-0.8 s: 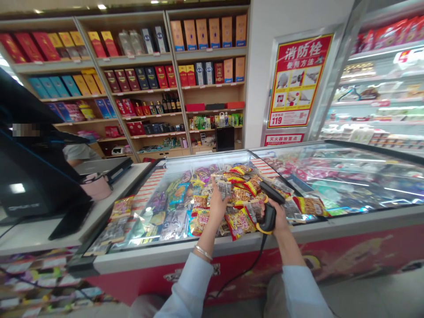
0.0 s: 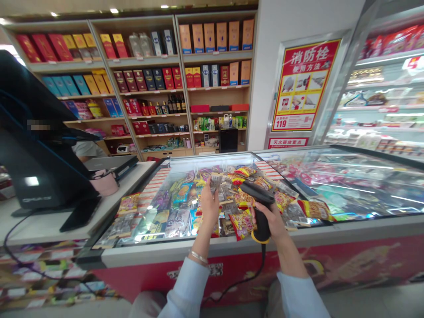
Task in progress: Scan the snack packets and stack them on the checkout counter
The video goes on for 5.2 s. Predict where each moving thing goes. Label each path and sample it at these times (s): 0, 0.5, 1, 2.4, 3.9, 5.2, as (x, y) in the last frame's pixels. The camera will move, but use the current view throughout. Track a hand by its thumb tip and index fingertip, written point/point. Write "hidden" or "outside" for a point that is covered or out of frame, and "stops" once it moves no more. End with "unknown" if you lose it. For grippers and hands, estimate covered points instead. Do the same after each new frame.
black and yellow barcode scanner: (260, 210) (260, 212) (259, 212) (237, 209) (166, 230) (202, 219)
clear packet of dark snacks: (215, 183) (202, 181) (204, 179) (184, 184) (125, 226) (126, 228)
left hand: (215, 190)/(210, 176) (203, 188)/(197, 176) (205, 186)/(199, 175) (186, 190)/(176, 179) (125, 223)/(119, 218) (163, 208)/(153, 200)
right hand: (254, 202)/(253, 207) (253, 204)/(253, 210) (253, 205)/(252, 209) (231, 202)/(229, 204) (159, 221)/(162, 226) (197, 208)/(197, 213)

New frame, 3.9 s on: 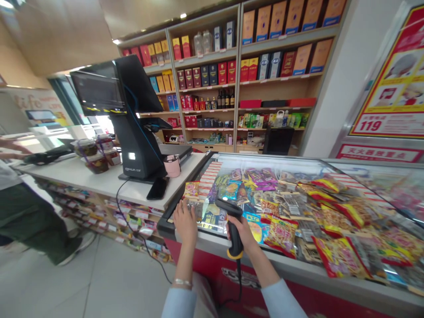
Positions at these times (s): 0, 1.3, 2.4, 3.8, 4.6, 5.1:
black and yellow barcode scanner: (233, 227) (290, 234) outside (422, 262) (419, 264) (419, 267)
clear packet of dark snacks: hidden (306, 202) (310, 202) (310, 194) (306, 192) (307, 192)
left hand: (192, 207)/(186, 200) (228, 203)/(218, 192) (300, 208)/(291, 194) (301, 200)/(294, 187) (294, 198)/(287, 185) (295, 198)/(289, 185)
right hand: (227, 216)/(227, 221) (285, 218)/(279, 223) outside/(414, 253) (408, 245)/(394, 247) (405, 247)/(389, 248) (403, 250)/(389, 253)

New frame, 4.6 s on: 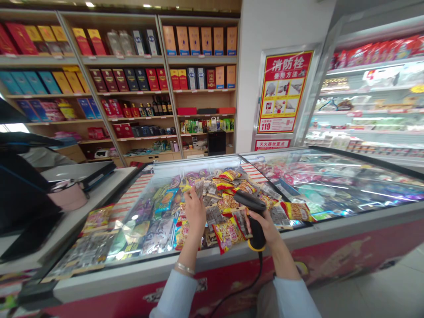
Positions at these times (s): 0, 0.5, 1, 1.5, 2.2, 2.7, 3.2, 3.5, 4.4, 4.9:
black and yellow barcode scanner: (254, 220) (254, 222) (253, 222) (254, 217) (166, 229) (134, 246) (135, 242) (136, 241) (185, 217) (240, 212)
clear packet of dark snacks: (198, 190) (199, 190) (199, 189) (186, 192) (107, 230) (79, 252) (88, 242) (85, 244) (79, 250) (79, 250)
left hand: (199, 196)/(194, 186) (200, 196)/(195, 186) (200, 195)/(195, 186) (190, 199)/(184, 189) (124, 233)/(92, 226) (84, 249)/(64, 247) (94, 237)/(81, 233) (87, 240)/(76, 238) (113, 209)/(109, 200) (188, 198)/(184, 188)
right hand: (248, 211)/(246, 215) (247, 214)/(245, 219) (245, 215)/(243, 218) (247, 209)/(245, 211) (158, 222)/(161, 224) (127, 235)/(130, 240) (129, 231)/(131, 237) (130, 231)/(132, 237) (179, 208)/(182, 210) (236, 204)/(236, 206)

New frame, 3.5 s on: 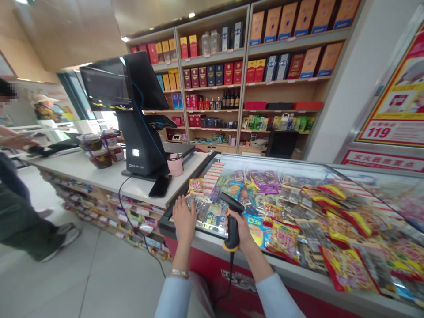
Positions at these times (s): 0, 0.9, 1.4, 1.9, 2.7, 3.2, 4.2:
black and yellow barcode scanner: (233, 221) (303, 224) (400, 254) outside (420, 273) outside (418, 272)
clear packet of dark snacks: hidden hidden (307, 230) (307, 230) (306, 225) (312, 222) (289, 200)
left hand: (191, 202)/(183, 196) (222, 186)/(216, 177) (293, 201)/(284, 188) (313, 223)/(299, 204) (320, 229)/(298, 218) (324, 231)/(309, 217) (301, 204)/(288, 201)
right hand: (229, 209)/(228, 215) (299, 211)/(293, 213) (396, 239)/(383, 240) outside/(416, 265) (417, 257)/(405, 261) (419, 258)/(407, 262) (416, 256)/(404, 263)

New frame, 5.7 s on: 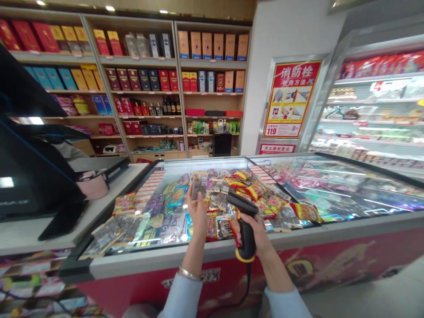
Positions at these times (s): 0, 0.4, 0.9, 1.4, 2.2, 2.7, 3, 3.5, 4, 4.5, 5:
black and yellow barcode scanner: (245, 225) (244, 227) (245, 226) (236, 221) (149, 239) (183, 219) (205, 216) (210, 217) (221, 216) (265, 212) (277, 217)
clear packet of dark snacks: (196, 187) (195, 184) (198, 183) (179, 195) (113, 227) (108, 232) stops
left hand: (199, 192)/(191, 184) (191, 191)/(185, 182) (194, 190)/(188, 180) (171, 201)/(164, 193) (105, 228)/(105, 221) (152, 227)/(157, 213) (166, 232)/(175, 220) (172, 230)/(178, 216) (178, 226)/(183, 217) (234, 211)/(235, 203) (239, 205)/(237, 194)
right hand: (239, 213)/(237, 218) (237, 215)/(234, 220) (239, 214)/(236, 219) (231, 210)/(230, 214) (144, 226)/(143, 231) (178, 210)/(178, 214) (202, 206)/(201, 214) (208, 207)/(207, 213) (220, 206)/(218, 209) (263, 202)/(260, 205) (274, 208)/(271, 210)

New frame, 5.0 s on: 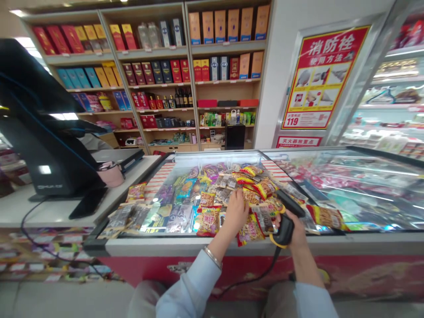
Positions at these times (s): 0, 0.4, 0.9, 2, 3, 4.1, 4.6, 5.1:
black and yellow barcode scanner: (287, 220) (285, 219) (286, 220) (296, 220) (280, 224) (276, 221) (263, 229) (264, 230)
yellow and red snack packet: (250, 196) (250, 196) (250, 196) (250, 193) (247, 188) (222, 182) stops
left hand: (245, 203)/(244, 191) (254, 200)/(243, 188) (254, 200)/(244, 188) (248, 196)/(242, 186) (248, 190)/(244, 191) (228, 185)/(221, 181) stops
right hand: (285, 209)/(281, 212) (283, 211)/(280, 212) (284, 212)/(280, 212) (294, 207)/(295, 214) (278, 214)/(276, 218) (274, 210)/(272, 212) (256, 220)/(255, 234) (256, 220)/(255, 233)

